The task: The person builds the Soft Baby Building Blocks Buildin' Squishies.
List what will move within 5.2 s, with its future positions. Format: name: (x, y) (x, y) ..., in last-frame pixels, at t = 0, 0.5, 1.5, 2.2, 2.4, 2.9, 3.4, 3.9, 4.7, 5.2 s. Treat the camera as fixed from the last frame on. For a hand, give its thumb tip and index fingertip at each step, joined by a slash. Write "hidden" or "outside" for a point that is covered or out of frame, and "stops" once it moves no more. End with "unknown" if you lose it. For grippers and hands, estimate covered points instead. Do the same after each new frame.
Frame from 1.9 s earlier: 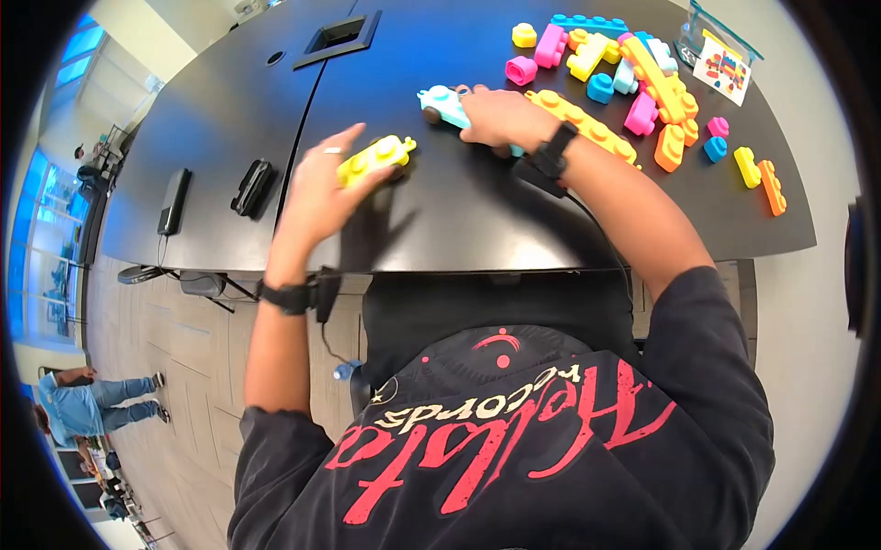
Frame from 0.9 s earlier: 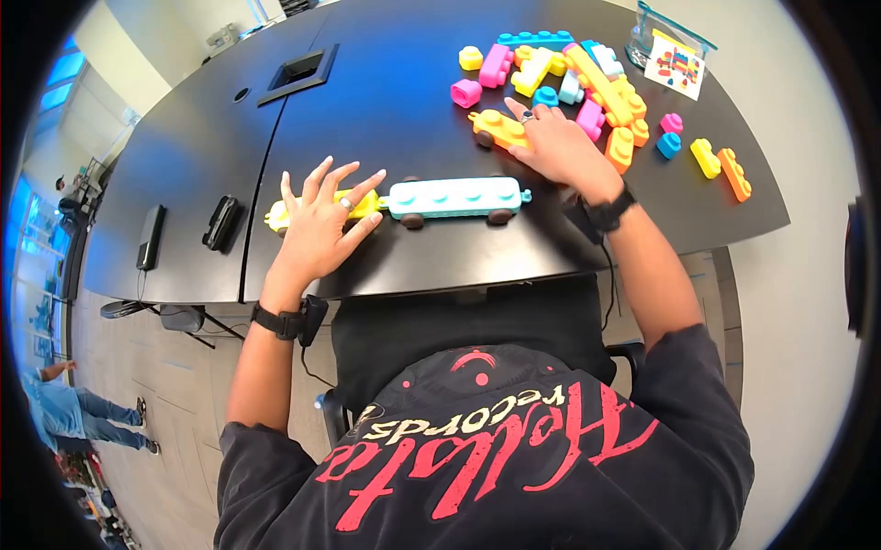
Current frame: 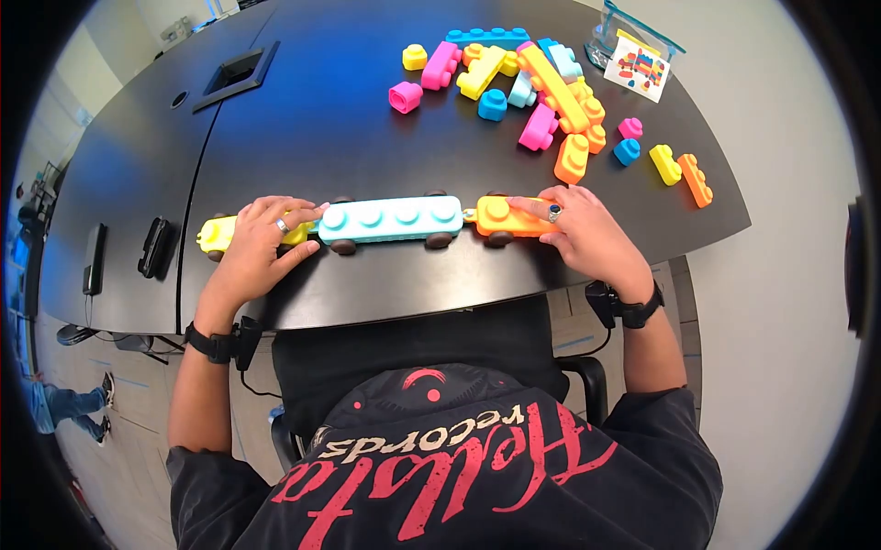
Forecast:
yellow wheeled train base: (256, 231) (313, 230) (319, 232) (328, 229) (330, 228) (327, 230) (319, 245) (315, 249) (336, 243) (331, 245)
orange wheeled train base: (529, 216) (585, 207) hidden (592, 196) stops
pink one-stud block: (403, 96) (403, 96) (282, 167) (269, 225) stops
pink three-stud block: (440, 65) (440, 65) (440, 65) (440, 65) (441, 76) (338, 96) (322, 217) (335, 218) (342, 219) (342, 219)
yellow one-stud block: (414, 58) (414, 58) (414, 58) (414, 58) (414, 58) (414, 58) (414, 58) (414, 58) (414, 58) (352, 83)
left hand: (311, 244)/(318, 209) (383, 260)/(393, 204) (285, 263)/(268, 211) stops
right hand: (551, 228)/(515, 192) (603, 224)/(581, 186) (290, 183)/(263, 145) (272, 156)/(276, 116) (420, 53)/(446, 48) (351, 114)/(339, 74) (344, 228)/(313, 184) (362, 235)/(350, 176) (474, 49)/(467, 38) (343, 89)/(358, 71)

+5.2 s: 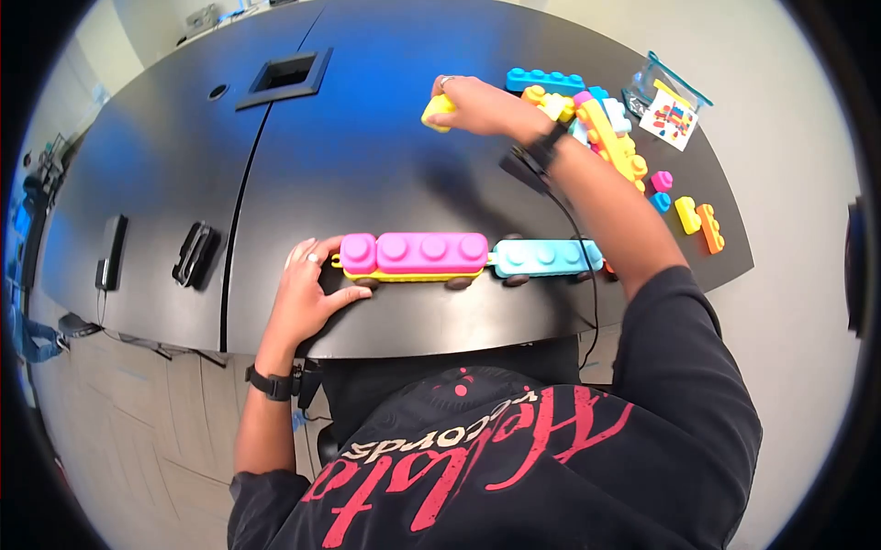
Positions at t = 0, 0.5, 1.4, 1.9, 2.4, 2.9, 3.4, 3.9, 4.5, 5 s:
yellow wheeled train base: (413, 276) (368, 275) (410, 274) (413, 274) (417, 275) (413, 276) (408, 276) (399, 278) (393, 277) (405, 280)
yellow one-stud block: (438, 114) (377, 248) (401, 246) stops
light blue two-stud block: (580, 132) (580, 132) (580, 132) (580, 132) (572, 122) (520, 196) (454, 242) (466, 250) (475, 251) (497, 265)
long orange four-stud block: (607, 139) (607, 139) (607, 139) (602, 124) (578, 135) (578, 135) (578, 135) (578, 135) (578, 135) (565, 124)
right hand: (430, 120)/(441, 102) (387, 262)/(376, 230) (590, 180)/(607, 171) (599, 145)/(607, 124) (568, 134)/(568, 121) (539, 209)/(507, 174) (465, 255)/(446, 204) (473, 266)/(442, 211) (472, 272)/(428, 226) (567, 120)/(568, 83)

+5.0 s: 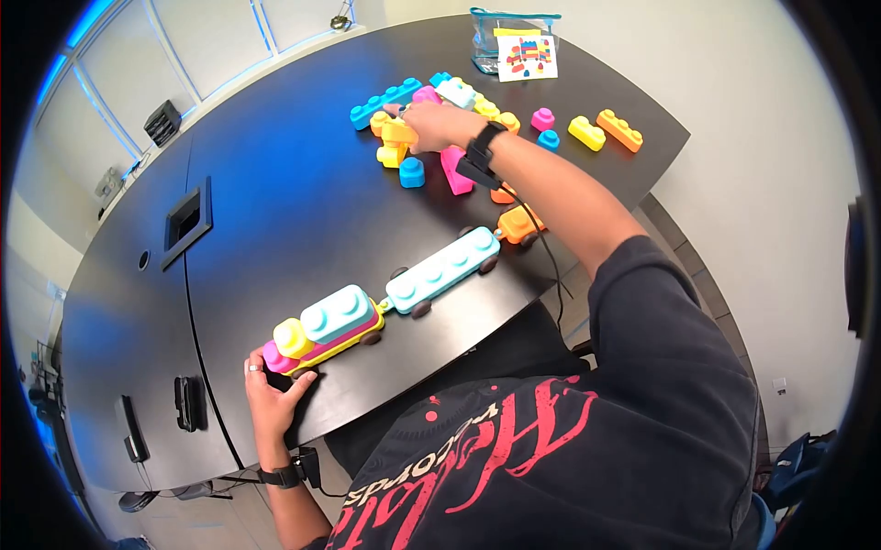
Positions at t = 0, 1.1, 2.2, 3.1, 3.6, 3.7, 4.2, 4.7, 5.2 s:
yellow wheeled train base: (336, 351) (338, 348) (336, 350) (336, 349) (327, 352) (315, 355) (296, 365) (278, 376) (279, 376)
light blue wheeled train base: (443, 271) (443, 271) (443, 271) (443, 271) (443, 271) (443, 271) (400, 290) (366, 308) (378, 312)
long orange four-stud block: (409, 133) (310, 249) (310, 249) (310, 249) (310, 249) (310, 249) (310, 249) (310, 249) (304, 259)
orange one-stud block: (508, 122) (501, 125) (239, 351) stops
orange one-stud block: (470, 134) (470, 134) (470, 134) (335, 290) (334, 308) (268, 336) stops
left hand: (309, 371)/(277, 349) (312, 371)/(275, 349) (310, 371)/(275, 348) (309, 371)/(272, 347) (306, 369)/(270, 344) (297, 365)/(261, 339) (254, 387)/(238, 372) (240, 403)/(218, 379) (240, 402)/(221, 382)
right hand: (406, 130)/(388, 97) (507, 129)/(499, 113) (327, 304)/(294, 255) (331, 325)/(324, 263) (339, 336)/(314, 286) (338, 361)/(295, 273) (426, 294)/(398, 263) (393, 309)/(359, 280) (316, 249)/(289, 232)

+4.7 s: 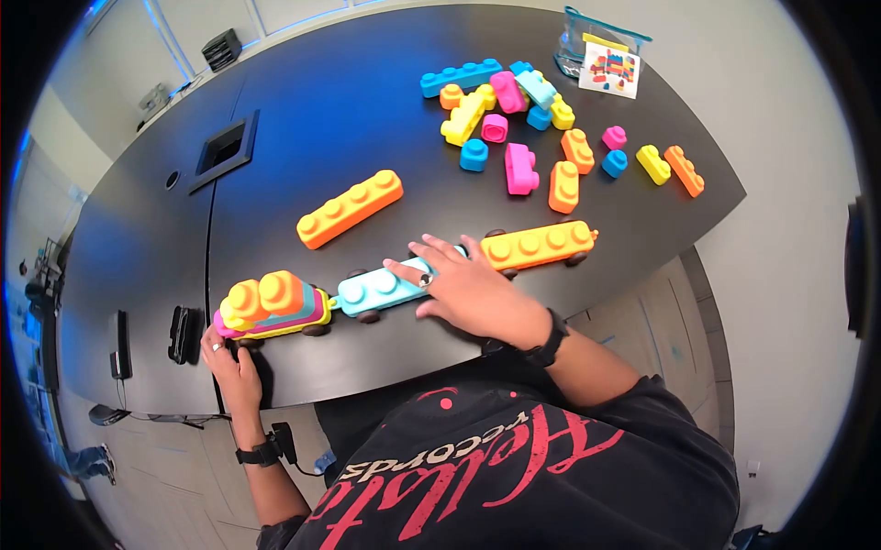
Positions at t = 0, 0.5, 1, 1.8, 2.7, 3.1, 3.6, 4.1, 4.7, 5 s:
light blue wheeled train base: (392, 285) (402, 303) stops
long orange four-stud block: (350, 209) (338, 216) (384, 256) (396, 286) stops
blue one-stud block: (474, 155) (474, 155) (474, 155) (474, 155) (327, 285) (332, 291) stops
yellow three-stud block: (464, 118) (464, 118) (464, 118) (464, 118) (464, 118) (464, 118) (464, 118) (421, 121) (414, 246) (403, 267)
right hand: (422, 293)/(393, 255) (355, 210)/(329, 185) (426, 255)/(380, 222) (432, 226)/(427, 184) (340, 292)/(320, 266) (344, 299)/(326, 279) (428, 152)/(396, 120) (429, 117)/(407, 97) (440, 254)/(445, 216) (440, 269)/(396, 233)

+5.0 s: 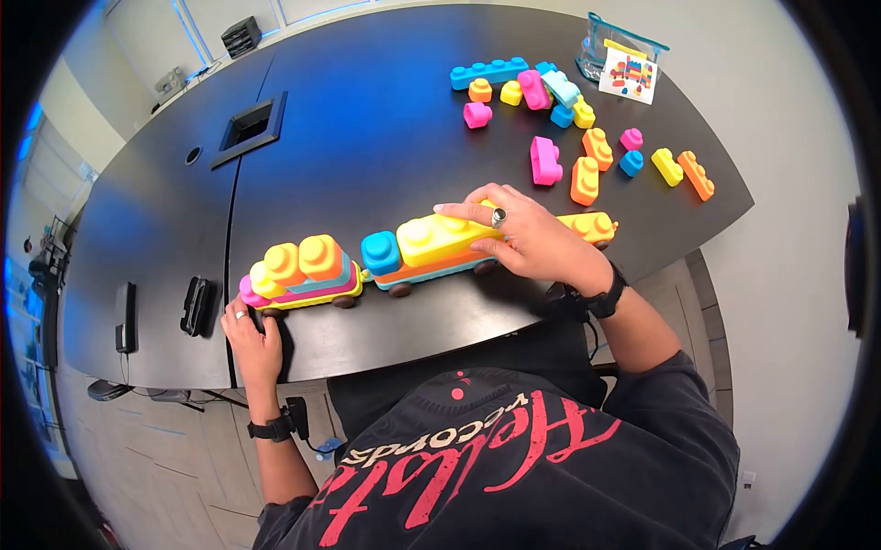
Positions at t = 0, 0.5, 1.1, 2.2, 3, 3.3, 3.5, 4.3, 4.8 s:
pink two-stud block: (545, 161) (545, 161) (545, 161) (534, 160) (378, 245) (388, 245) stops
pink two-stud block: (533, 89) (533, 89) (533, 89) (533, 89) (533, 89) (533, 89) (533, 89) (504, 88) (474, 215)
right hand: (480, 242)/(444, 203) (476, 247)/(439, 216) (479, 252)/(431, 215) (530, 158)/(546, 127) (395, 255)/(362, 230) (410, 269)/(372, 213) (485, 118)/(485, 91) (497, 92)/(508, 78) (478, 230)/(471, 189)

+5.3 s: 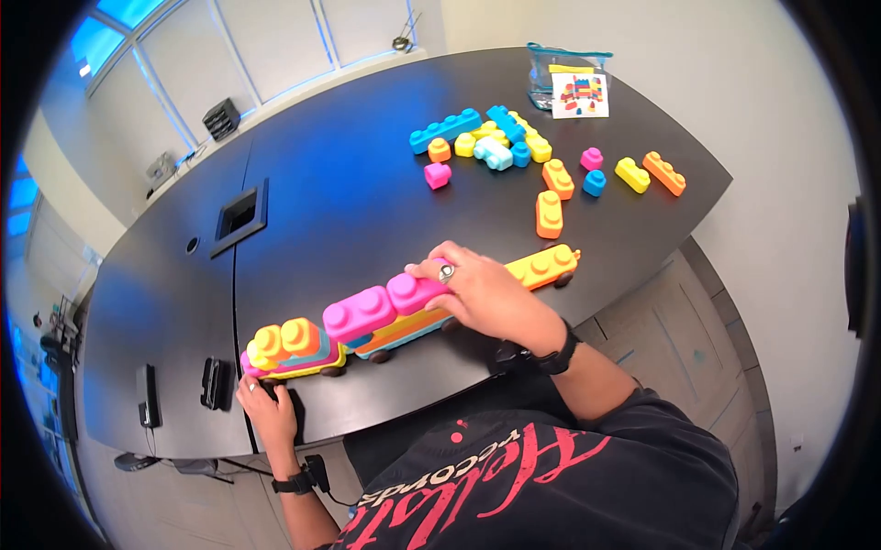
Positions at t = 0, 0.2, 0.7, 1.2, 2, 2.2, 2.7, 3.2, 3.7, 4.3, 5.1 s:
orange wheeled train base: (538, 268) (538, 268) (538, 268) (538, 268) (538, 268) (538, 268) (506, 281) (516, 276) stops
long blue four-stud block: (445, 129) (445, 129) (445, 129) (445, 129) (445, 129) (445, 129) (445, 129) (445, 129) (439, 135) (374, 249) (372, 290)
left hand: (274, 386)/(253, 371) (274, 385)/(253, 368) (275, 381)/(237, 355) (273, 387)/(237, 359) (275, 387)/(248, 367) stops
right hand: (435, 299)/(414, 266) (436, 300)/(414, 266) (435, 301)/(417, 263) (449, 297)/(414, 262) (458, 304)/(429, 228) (501, 262)/(498, 208) (522, 276)/(526, 253) (524, 240)/(512, 213) (457, 121)/(435, 110) (401, 237)/(357, 210) (405, 279)/(364, 267)

